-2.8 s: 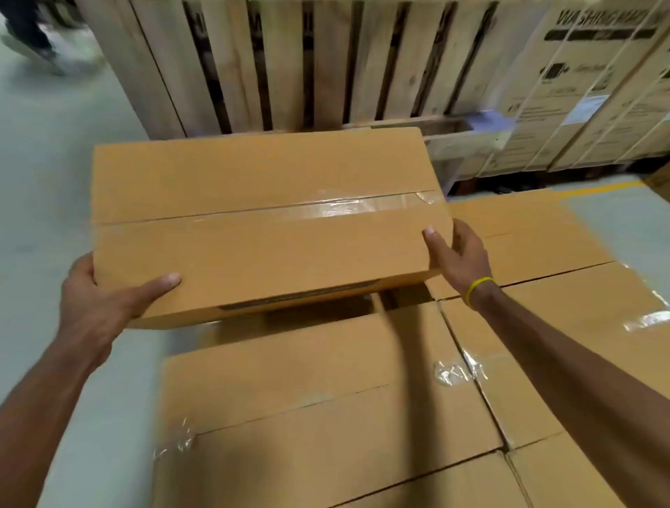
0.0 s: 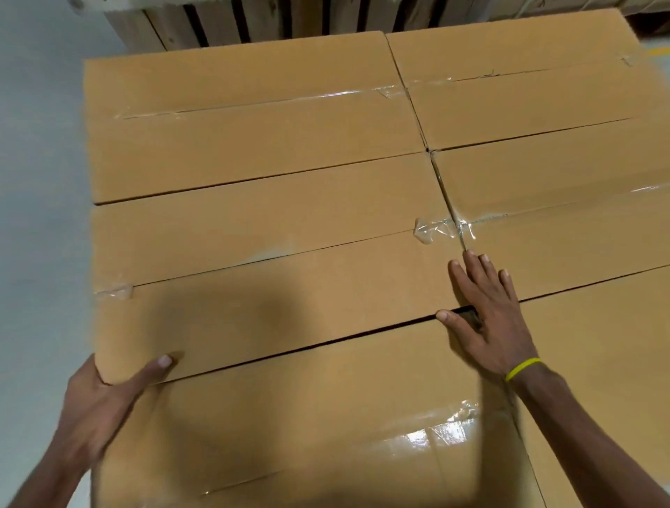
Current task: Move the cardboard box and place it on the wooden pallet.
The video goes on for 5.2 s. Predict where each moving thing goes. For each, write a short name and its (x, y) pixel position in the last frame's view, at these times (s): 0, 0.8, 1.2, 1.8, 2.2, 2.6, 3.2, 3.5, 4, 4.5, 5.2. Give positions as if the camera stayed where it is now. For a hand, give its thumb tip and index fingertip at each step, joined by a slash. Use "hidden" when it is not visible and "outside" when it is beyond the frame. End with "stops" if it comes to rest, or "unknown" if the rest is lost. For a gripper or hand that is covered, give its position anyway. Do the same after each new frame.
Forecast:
taped brown cardboard box: (314, 435) (310, 468) (296, 472) (297, 455) (309, 450) (302, 448) (317, 437) stops
taped brown cardboard box: (612, 367) (612, 367) (612, 367) (612, 367) (612, 367) (612, 367) (612, 367) (612, 367) outside outside outside
left hand: (171, 356)/(144, 348) (150, 378)/(131, 409) outside/(119, 501) outside outside outside outside outside/(550, 467) (575, 501)/(515, 441) (578, 499)/(522, 441) (580, 493)/(523, 442)
right hand: (444, 308)/(455, 261) (447, 312)/(474, 274) (472, 495)/(496, 404) outside/(509, 472) outside/(523, 467) outside/(525, 463) outside/(658, 475) outside outside outside outside

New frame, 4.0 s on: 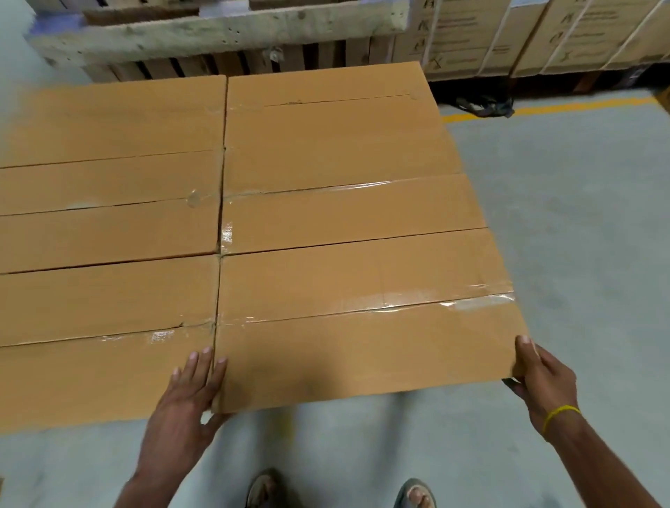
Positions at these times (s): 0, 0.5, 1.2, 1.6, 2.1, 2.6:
taped brown cardboard box: (366, 312) (372, 308) (374, 307) (375, 296) (369, 294) (353, 279)
left hand: (235, 409)/(219, 363) (232, 404)/(220, 361) (234, 399)/(220, 361) (216, 418)/(216, 358) (206, 419)/(218, 352) (208, 416)/(222, 350)
right hand: (523, 333)/(514, 337) (524, 334)/(512, 338) (518, 329)/(511, 334) (496, 345)/(522, 346) (320, 405)/(370, 392) outside/(232, 483)

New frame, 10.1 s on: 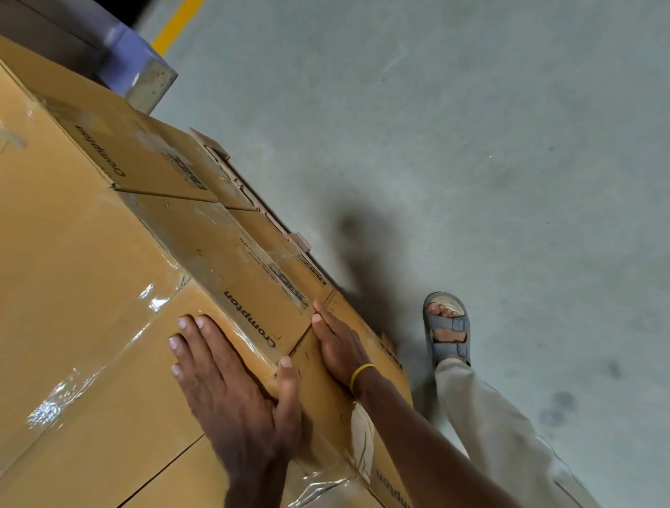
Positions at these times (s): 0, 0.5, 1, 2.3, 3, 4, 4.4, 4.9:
left hand: (278, 357)/(198, 323) (276, 361)/(196, 331) (273, 357)/(199, 330) (274, 369)/(202, 338) (240, 375)/(174, 332) (97, 178)/(31, 164) (104, 179)/(31, 161) (123, 183)/(31, 164)
right hand: (315, 314)/(315, 299) (314, 315)/(313, 301) (313, 314)/(310, 303) (322, 328)/(320, 309) (256, 280)/(251, 272) (187, 180)/(199, 201) (184, 176)/(208, 189) (222, 178)/(267, 199)

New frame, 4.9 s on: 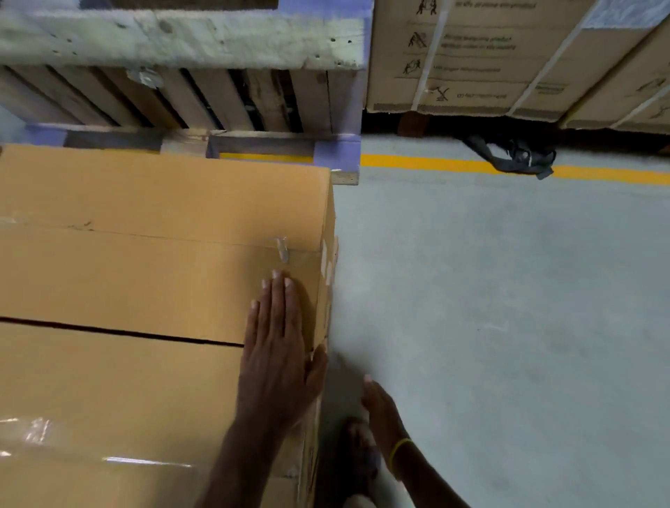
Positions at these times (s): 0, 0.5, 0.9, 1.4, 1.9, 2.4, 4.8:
left hand: (318, 343)/(283, 285) outside outside unknown
right hand: (364, 372)/(360, 376) (444, 363)/(435, 360) (463, 473)/(426, 433) outside unknown

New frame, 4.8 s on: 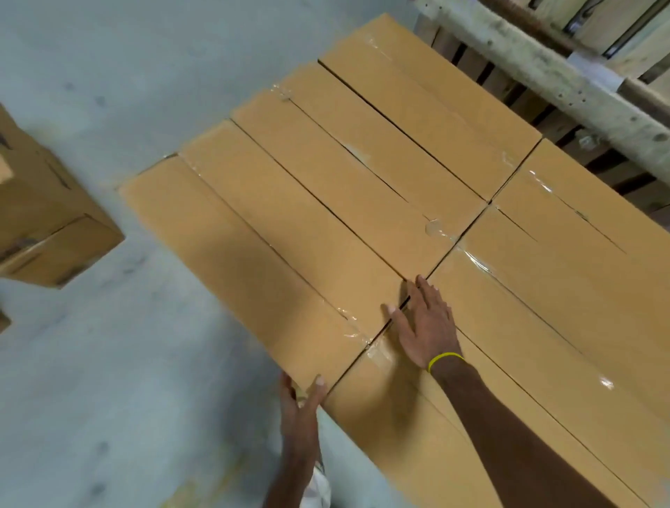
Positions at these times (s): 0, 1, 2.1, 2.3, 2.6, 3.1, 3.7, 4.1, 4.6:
Crompton cardboard box with loose tape: outside outside outside outside outside outside outside outside (125, 280)

